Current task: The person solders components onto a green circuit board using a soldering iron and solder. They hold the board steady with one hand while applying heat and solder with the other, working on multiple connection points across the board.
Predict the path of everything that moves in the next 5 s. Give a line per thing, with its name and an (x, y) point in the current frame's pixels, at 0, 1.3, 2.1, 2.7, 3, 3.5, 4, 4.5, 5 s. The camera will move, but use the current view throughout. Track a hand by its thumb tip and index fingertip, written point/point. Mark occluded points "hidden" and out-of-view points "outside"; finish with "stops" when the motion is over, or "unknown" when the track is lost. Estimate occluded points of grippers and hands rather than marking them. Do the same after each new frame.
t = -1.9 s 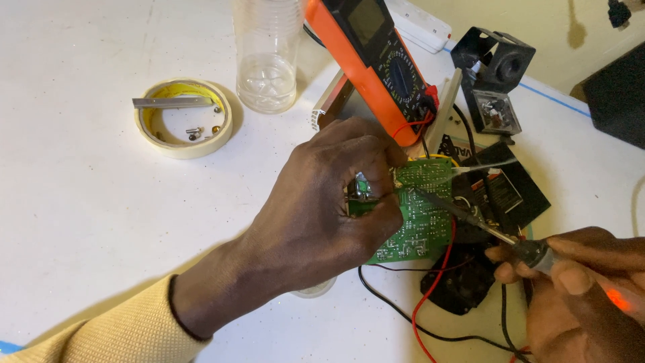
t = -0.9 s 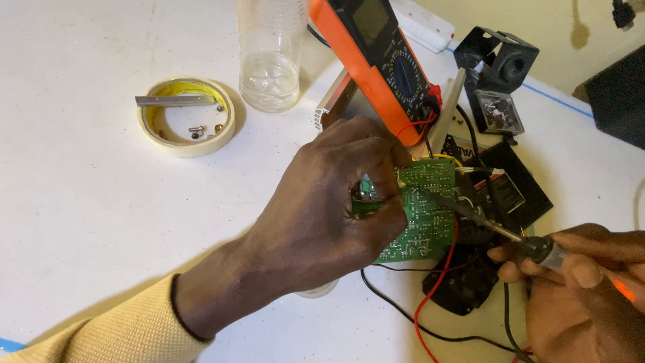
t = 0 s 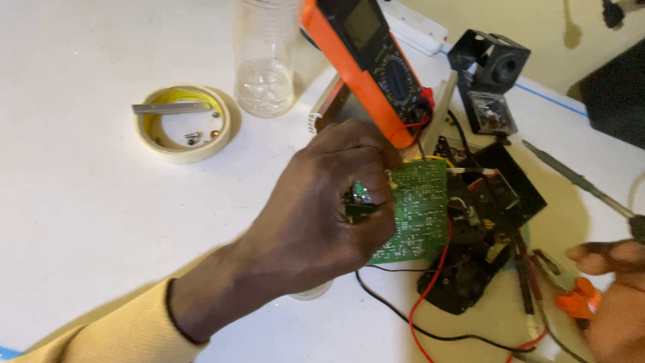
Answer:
soldering iron: hidden (525, 250) (537, 249) (543, 248) (532, 247) stops

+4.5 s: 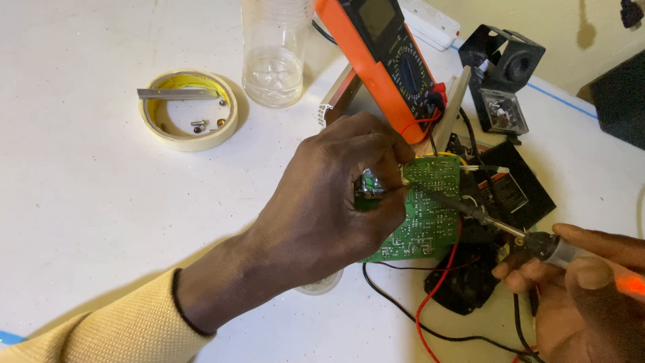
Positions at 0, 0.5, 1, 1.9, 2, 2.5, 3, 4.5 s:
soldering iron: (541, 244) (542, 244) (552, 237) (546, 239) (545, 239) (545, 240) (545, 239) outside
left hand: (393, 196)/(391, 198) (390, 198)/(390, 200) (398, 193)/(394, 199) (401, 195)/(395, 200) (399, 195)/(392, 202) (402, 194)/(394, 202) (400, 195)/(395, 201) (395, 179)/(384, 181)
right hand: (584, 267)/(574, 224) (588, 265)/(572, 226) (594, 255)/(575, 220) (590, 255)/(569, 220) (589, 257)/(570, 221) (591, 258)/(573, 222) (589, 257)/(572, 222) (618, 302)/(603, 284)

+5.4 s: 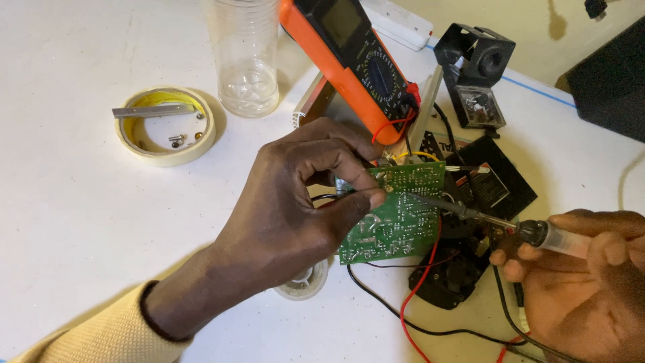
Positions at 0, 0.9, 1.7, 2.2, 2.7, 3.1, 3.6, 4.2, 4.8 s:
soldering iron: (532, 233) (631, 178) (525, 248) (518, 244) (521, 245) (523, 247) (515, 245) stops
left hand: (379, 195)/(378, 199) (375, 195)/(374, 199) (384, 206)/(383, 206) (379, 205)/(381, 208) (374, 205)/(381, 208) (381, 206)/(381, 208) (389, 206)/(380, 209) stops
right hand: (604, 242)/(564, 226) (547, 284)/(583, 289) (570, 264)/(564, 250) (562, 257)/(558, 252) (559, 252)/(539, 258) (566, 259)/(562, 249) (559, 257)/(558, 253) (552, 261)/(546, 257) (549, 261)/(546, 252)

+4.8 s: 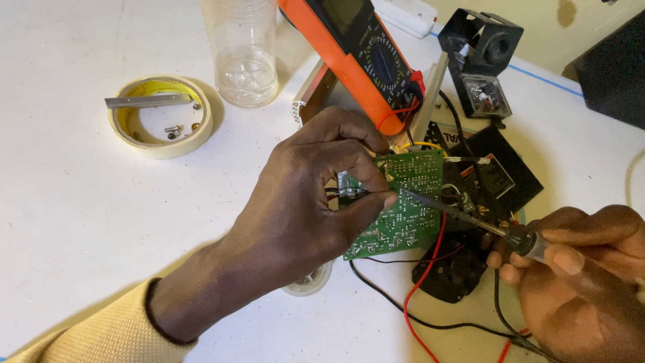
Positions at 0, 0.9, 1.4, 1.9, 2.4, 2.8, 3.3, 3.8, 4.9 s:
soldering iron: (522, 240) (540, 231) (541, 214) (527, 211) (560, 204) (530, 233) (529, 232) (524, 234) (642, 190)
green circuit board: (393, 205) (396, 203) (403, 201) stops
piece of solder wire: (359, 195) (348, 178) (340, 161) (346, 160) (363, 177) (376, 190) (374, 192) (373, 193) (359, 207)
left hand: (397, 195)/(385, 200) (386, 184)/(386, 181) (390, 161)/(377, 161) (366, 162)/(393, 152) (386, 185)/(413, 187) (392, 191)/(406, 171) (379, 194)/(398, 177) (378, 193)/(399, 177) (355, 219)/(399, 190)
right hand: (559, 253)/(557, 244) (588, 243)/(577, 225) (596, 242)/(570, 210) (519, 261)/(519, 211) (614, 225)/(569, 192) (566, 245)/(553, 225) (572, 245)/(552, 229) (564, 241)/(554, 228) (578, 279)/(617, 246)

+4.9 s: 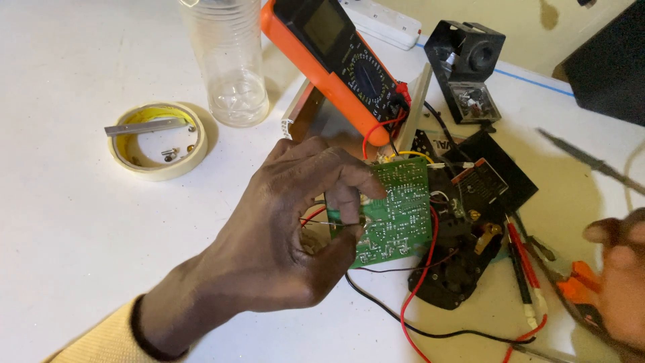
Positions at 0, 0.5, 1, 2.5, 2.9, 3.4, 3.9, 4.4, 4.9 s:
soldering iron: (639, 189) (514, 261) (509, 260) (507, 259) (510, 261) (507, 260) (506, 261) (505, 261) (512, 257)
left hand: (338, 235)/(377, 206) (336, 238)/(375, 212) (332, 239)/(374, 214) (329, 243)/(346, 228) (329, 243)/(371, 219) (330, 240)/(351, 233) (331, 241)/(364, 226) (333, 239)/(350, 232) (332, 238)/(345, 230)
right hand: (583, 282)/(620, 247) (546, 266)/(548, 252) (539, 262)/(536, 252) (534, 261)/(535, 250) (542, 261)/(544, 253) (538, 260)/(536, 252) (536, 263)/(535, 255) (535, 268)/(540, 254) (547, 261)/(540, 248)

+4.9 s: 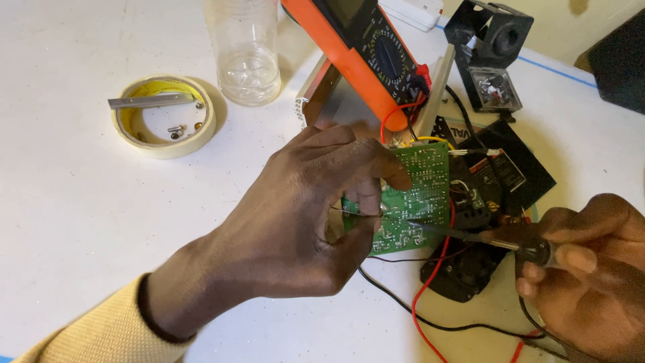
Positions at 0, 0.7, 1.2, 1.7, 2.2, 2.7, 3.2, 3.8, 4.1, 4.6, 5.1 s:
piece of solder wire: (365, 215) (365, 216) (363, 216) (375, 213) stops
left hand: (352, 223)/(368, 215) (353, 220)/(396, 198) (353, 223)/(365, 216) (371, 212)/(410, 191) (375, 213)/(408, 196) (373, 213)/(411, 191) (374, 214)/(409, 191) (369, 215)/(409, 191) (361, 223)/(398, 202) (368, 216)/(404, 197) (368, 212)/(408, 192)
right hand: (573, 255)/(567, 242) (559, 251)/(560, 242) (559, 253)/(559, 241) (583, 249)/(578, 237) (577, 256)/(575, 243) (572, 253)/(573, 242) (571, 252)/(573, 242) (565, 252)/(574, 244) (569, 252)/(571, 241) (574, 254)/(575, 243) (568, 257)/(575, 244)

